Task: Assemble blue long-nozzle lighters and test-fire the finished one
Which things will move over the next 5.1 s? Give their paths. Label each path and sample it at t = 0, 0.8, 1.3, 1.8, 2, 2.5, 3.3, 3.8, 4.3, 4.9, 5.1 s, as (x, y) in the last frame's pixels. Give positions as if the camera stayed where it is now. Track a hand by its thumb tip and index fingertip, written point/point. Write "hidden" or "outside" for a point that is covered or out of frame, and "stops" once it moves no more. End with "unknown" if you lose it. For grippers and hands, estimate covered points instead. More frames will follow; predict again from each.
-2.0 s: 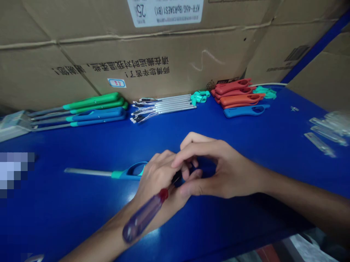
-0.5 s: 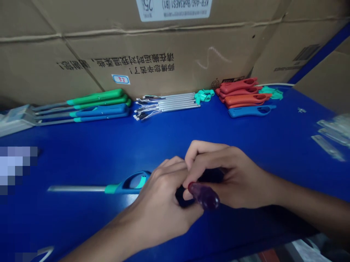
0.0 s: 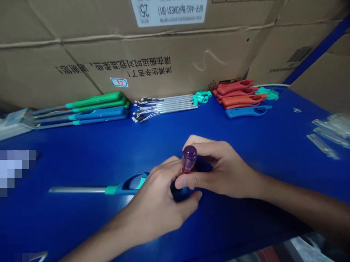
purple-handled screwdriver: (187, 164) (189, 163) (188, 164) (184, 164) (186, 164) (188, 164) (191, 164) (191, 163) (177, 164) (188, 157) (185, 158)
left hand: (194, 190)/(196, 188) (194, 191)/(191, 190) (193, 190)/(190, 190) (193, 187)/(194, 185) (192, 187)/(188, 190) (193, 187)/(191, 190) (194, 187)/(197, 186) (192, 186)/(194, 186) (195, 182)/(197, 180) (193, 183)/(200, 184) (195, 183)/(199, 185)
right hand: (176, 188)/(189, 177) (182, 183)/(190, 178) (182, 181)/(187, 181) (183, 181)/(184, 179) (181, 180)/(189, 179) (181, 183)/(191, 177) (181, 182)/(191, 180) (181, 182)/(189, 177) (183, 185)/(177, 170) (183, 177)/(194, 171) (185, 177)/(189, 172)

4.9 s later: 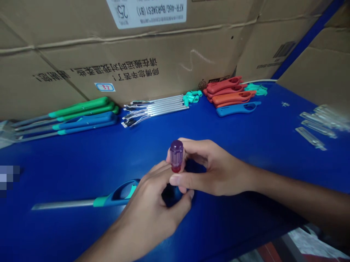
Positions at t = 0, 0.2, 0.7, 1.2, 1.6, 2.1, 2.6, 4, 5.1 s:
purple-handled screwdriver: (176, 163) (172, 165) (180, 167) (175, 171) (172, 166) (177, 168) (180, 166) (177, 166) (176, 168)
left hand: (185, 188)/(191, 188) (187, 188)/(190, 189) (187, 187)/(190, 187) (184, 187)/(186, 190) stops
right hand: (171, 185)/(182, 178) (173, 185)/(176, 179) (171, 189)/(172, 186) (174, 187)/(178, 187) (171, 184)/(176, 183) (169, 187)/(180, 182) (169, 194)/(179, 180) (171, 183)/(178, 178) (170, 193)/(174, 179)

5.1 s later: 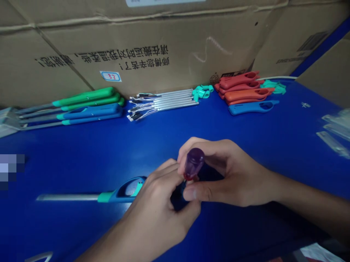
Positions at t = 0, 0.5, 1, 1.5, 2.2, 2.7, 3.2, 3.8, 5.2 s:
blue long-nozzle lighter: (125, 191) (125, 191) (125, 191) (125, 192) (125, 192) (125, 192) (125, 192) (125, 193) (132, 191)
purple-handled screwdriver: (191, 170) (183, 171) (183, 178) (183, 174) (182, 172) (184, 176) (185, 168) (191, 178) (183, 194)
left hand: (192, 192)/(198, 195) (193, 190)/(199, 194) (194, 189)/(201, 191) (194, 190)/(202, 193) (193, 189)/(200, 191) (194, 191)/(199, 193) (191, 193)/(192, 199) (194, 195)/(196, 195) (176, 205)/(175, 196)
right hand: (184, 197)/(188, 182) (183, 195)/(185, 187) (184, 191)/(185, 188) (184, 191)/(184, 191) (183, 196)/(184, 186) (184, 192)/(189, 188) (183, 206)/(178, 175) (189, 199)/(179, 157) unknown

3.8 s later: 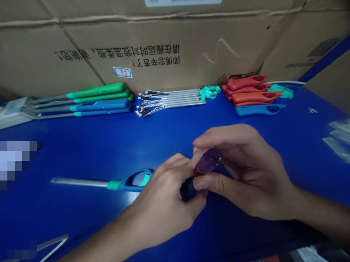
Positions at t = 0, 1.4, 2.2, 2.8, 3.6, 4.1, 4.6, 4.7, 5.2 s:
blue long-nozzle lighter: (134, 182) (140, 181) stops
purple-handled screwdriver: (202, 166) (195, 180) (199, 183) (199, 178) (195, 185) hidden hidden hidden (202, 194)
left hand: (198, 189)/(201, 189) (181, 197)/(180, 189) (182, 197)/(185, 183) (178, 193)/(180, 187) (182, 196)/(183, 185) (181, 201)/(180, 186) (188, 201)/(182, 188) (187, 201)/(183, 186) (185, 197)/(180, 188)
right hand: (198, 188)/(197, 144) (205, 199)/(186, 189) unknown

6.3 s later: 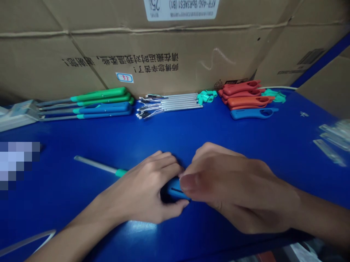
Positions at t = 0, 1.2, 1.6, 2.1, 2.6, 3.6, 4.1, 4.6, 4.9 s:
blue long-nozzle lighter: (142, 180) (143, 181) (142, 181) (144, 181) (151, 173) (169, 174) (165, 175) (173, 184) (177, 177)
purple-handled screwdriver: hidden hidden (197, 196) (195, 193) (204, 142) (220, 138) stops
left hand: (181, 200)/(181, 184) (184, 199)/(179, 186) (182, 201)/(180, 186) (184, 202)/(181, 187) (196, 191)/(184, 172) (179, 179)/(168, 171) (180, 180)/(169, 170) (179, 190)/(168, 185) (187, 182)/(172, 171)
right hand: (207, 184)/(183, 191) (211, 185)/(177, 195) (208, 190)/(178, 193) (194, 204)/(176, 198) (203, 143)/(192, 135) (187, 175)/(179, 172) (185, 176)/(175, 175) (189, 186)/(187, 188) (188, 199)/(180, 178)

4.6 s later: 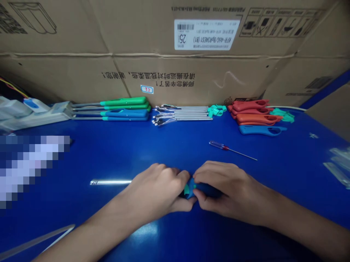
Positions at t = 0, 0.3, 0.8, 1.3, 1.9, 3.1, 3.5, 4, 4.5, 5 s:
blue long-nozzle lighter: (183, 187) (188, 181) (189, 167) (188, 167) (187, 166) (190, 164) (189, 164) (189, 163) (193, 175) (191, 178)
left hand: (187, 195)/(178, 188) (197, 187)/(183, 175) (192, 174)/(196, 166) (189, 174)/(197, 166) (191, 186)/(203, 166) (189, 176)/(200, 175) (193, 177)/(199, 176) (191, 177)/(198, 176) (196, 185)/(202, 174) (196, 186)/(198, 177)
right hand: (199, 190)/(197, 192) (200, 201)/(191, 182) (193, 185)/(182, 163) (192, 187)/(182, 161) (192, 190)/(183, 159) (202, 193)/(186, 161) (201, 192)/(186, 159) (199, 191)/(186, 161) (203, 199)/(180, 167) (207, 202)/(180, 171)

